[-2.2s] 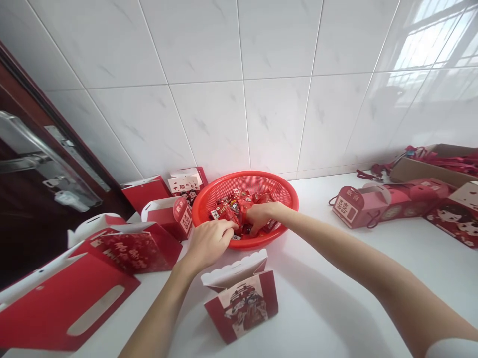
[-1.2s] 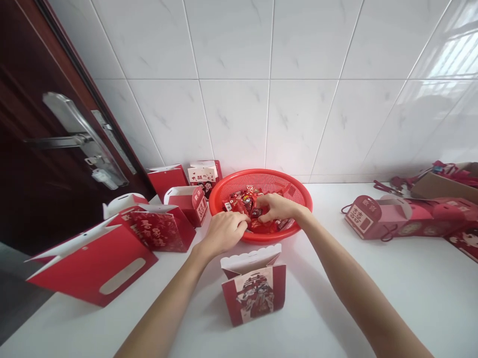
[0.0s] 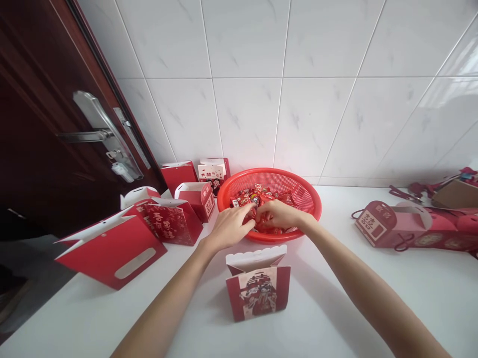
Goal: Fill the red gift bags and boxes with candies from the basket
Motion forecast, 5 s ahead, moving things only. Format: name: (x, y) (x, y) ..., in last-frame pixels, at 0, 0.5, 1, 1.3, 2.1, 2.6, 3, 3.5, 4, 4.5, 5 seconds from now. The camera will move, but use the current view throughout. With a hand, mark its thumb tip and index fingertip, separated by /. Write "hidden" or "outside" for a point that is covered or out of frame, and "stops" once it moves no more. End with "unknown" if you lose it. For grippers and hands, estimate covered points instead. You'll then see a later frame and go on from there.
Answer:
red and gold candy packet: (258, 212) (255, 203) (259, 205) stops
left hand: (251, 219)/(255, 207) (255, 202)/(258, 200) (252, 197)/(256, 205) (260, 201)/(266, 203) (265, 207)/(266, 205) (267, 211)/(265, 215) (264, 206)/(265, 210) (265, 208)/(265, 211) (267, 209)/(263, 217) (263, 202)/(261, 210) (260, 199)/(261, 206)
right hand: (266, 224)/(257, 225) (256, 209)/(253, 195) (266, 206)/(265, 202) (267, 204)/(264, 200) (265, 205)/(271, 207) (262, 212)/(263, 213) (261, 220)/(263, 216) (262, 219)/(269, 218) (261, 214)/(270, 220) (268, 195)/(273, 209) (291, 226)/(277, 209)

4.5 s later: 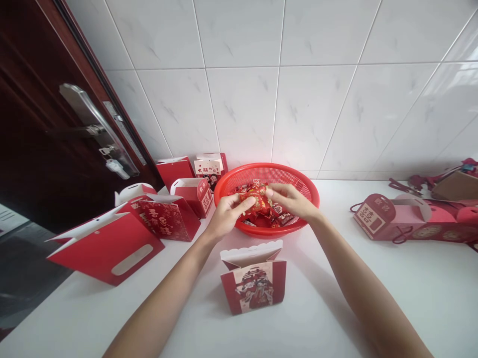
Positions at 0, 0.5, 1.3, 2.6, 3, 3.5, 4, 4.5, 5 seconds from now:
red and gold candy packet: (256, 200) (256, 197) (258, 200) (256, 213) (255, 211) (255, 212) (254, 209) (252, 208) (250, 208)
dark red candy packet with white label: hidden (280, 209) (276, 198) (262, 193) (255, 190) (254, 190) (256, 187) (255, 185) (252, 185)
pink and white candy packet: hidden hidden hidden hidden hidden (282, 203) (278, 186) (281, 184) (271, 194)
left hand: (259, 197)/(258, 205) (256, 194)/(257, 201) (255, 199)/(252, 197) (259, 200)/(256, 205) (255, 197)/(245, 208) (254, 197)/(246, 208) (253, 196)/(247, 206) (254, 195)/(250, 202) (249, 194)/(243, 203)
right hand: (264, 190)/(271, 204) (289, 220)/(275, 204) (279, 194)/(277, 195) (275, 179)/(272, 182) (283, 216)/(282, 216) (284, 202)/(283, 205) (288, 187)/(285, 183) (284, 189)/(287, 182) (273, 196)/(269, 183)

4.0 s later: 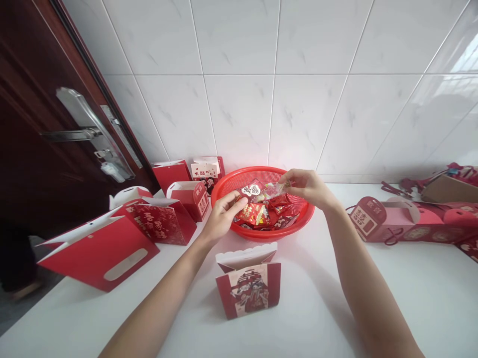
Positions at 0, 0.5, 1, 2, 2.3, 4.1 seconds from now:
red and gold candy packet: (250, 212) (247, 211) (246, 211) (236, 200) (233, 198) (226, 198)
dark red candy packet with white label: (252, 190) (251, 188) (248, 188) (235, 178) (233, 183) (230, 184)
pink and white candy packet: (273, 189) (276, 187) (267, 197) (265, 188) (275, 187) hidden
left hand: (249, 199)/(243, 209) (250, 198)/(246, 205) (245, 197)/(239, 206) (234, 189)/(232, 189) (227, 188)/(227, 184) (223, 187)/(221, 185)
right hand: (283, 190)/(280, 186) (279, 192)/(282, 185) (268, 199)/(264, 186) (270, 197)/(268, 193) (277, 194)/(277, 192) unknown

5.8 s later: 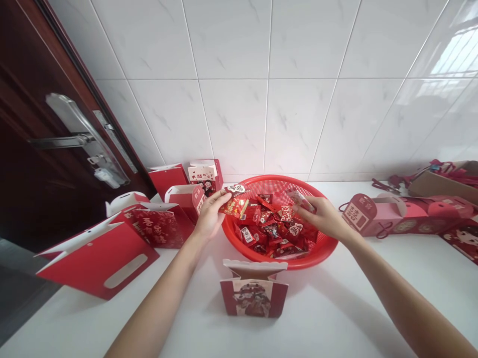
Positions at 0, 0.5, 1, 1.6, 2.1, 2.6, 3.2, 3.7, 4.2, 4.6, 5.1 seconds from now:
red gift box with couple illustration and scalloped flap: (255, 291) (255, 291) (255, 291) (255, 291) (255, 291) (255, 291) (255, 291) (255, 291) (255, 291) (263, 310) (269, 322)
red and gold candy packet: (236, 207) (240, 217) (242, 219) (242, 218) (246, 226) (245, 235) (244, 232) (184, 352) outside outside outside
dark red candy packet with white label: (236, 188) (247, 198) (248, 198) (247, 197) (255, 205) (257, 208) (249, 202) (232, 326) (228, 349) outside outside
pink and white candy packet: (300, 200) (279, 209) (280, 214) (282, 222) (276, 204) (276, 201) (275, 196) (267, 235) (249, 263) (257, 279) (257, 287)
left hand: (236, 195)/(231, 195) (243, 204)/(235, 210) (243, 204)/(236, 208) (242, 203)/(237, 208) (251, 209)/(249, 215) (249, 209)/(245, 222) (253, 205)/(253, 198) (232, 320)/(241, 335) unknown
right hand: (292, 206)/(310, 213) (279, 220)/(286, 230) unknown

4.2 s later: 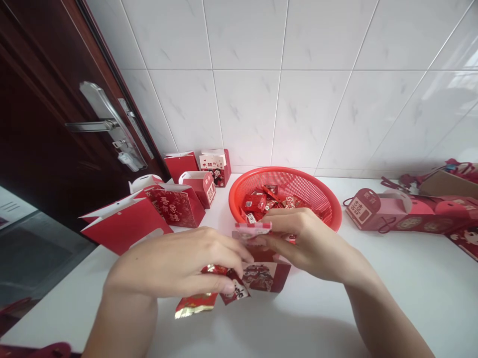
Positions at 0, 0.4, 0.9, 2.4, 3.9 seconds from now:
red gift box with couple illustration and scalloped flap: (263, 271) (263, 273) (267, 281) (265, 275) (269, 275)
red and gold candy packet: (194, 300) (189, 309) (182, 323) hidden (198, 317)
dark red candy packet with white label: (232, 295) (229, 309) (226, 327) hidden (236, 317)
pink and white candy packet: (252, 234) (259, 249) (258, 259) hidden hidden
right hand: (259, 238)/(273, 256) (267, 247)/(257, 264) (276, 257)/(278, 264) (277, 242)/(262, 243) (276, 250)/(276, 258)

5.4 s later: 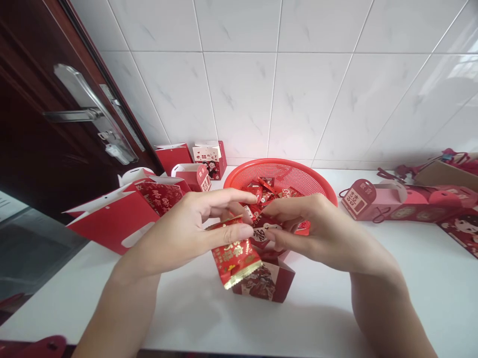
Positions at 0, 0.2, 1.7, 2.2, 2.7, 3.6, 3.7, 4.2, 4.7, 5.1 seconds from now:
red gift box with couple illustration and scalloped flap: (265, 276) (265, 276) (255, 273) (241, 267) (254, 268) (243, 275) stops
red and gold candy packet: (234, 255) (221, 276) (193, 353) (209, 321) (223, 292) (254, 209) (257, 206) (255, 208) (258, 209) (262, 208)
dark red candy packet with white label: (262, 235) (266, 236) (258, 259) (241, 265) hidden hidden hidden hidden hidden hidden
left hand: (254, 228)/(258, 206) (244, 247)/(252, 232) (226, 348)/outside unknown
right hand: (269, 233)/(265, 238) (275, 231)/(276, 241) (278, 255)/(279, 266) (249, 263)/(256, 272) (254, 243)/(256, 252) (256, 219)/(268, 223) (257, 216)/(271, 219) (258, 227)/(265, 219) (259, 213)/(259, 202) (259, 191)/(266, 196)

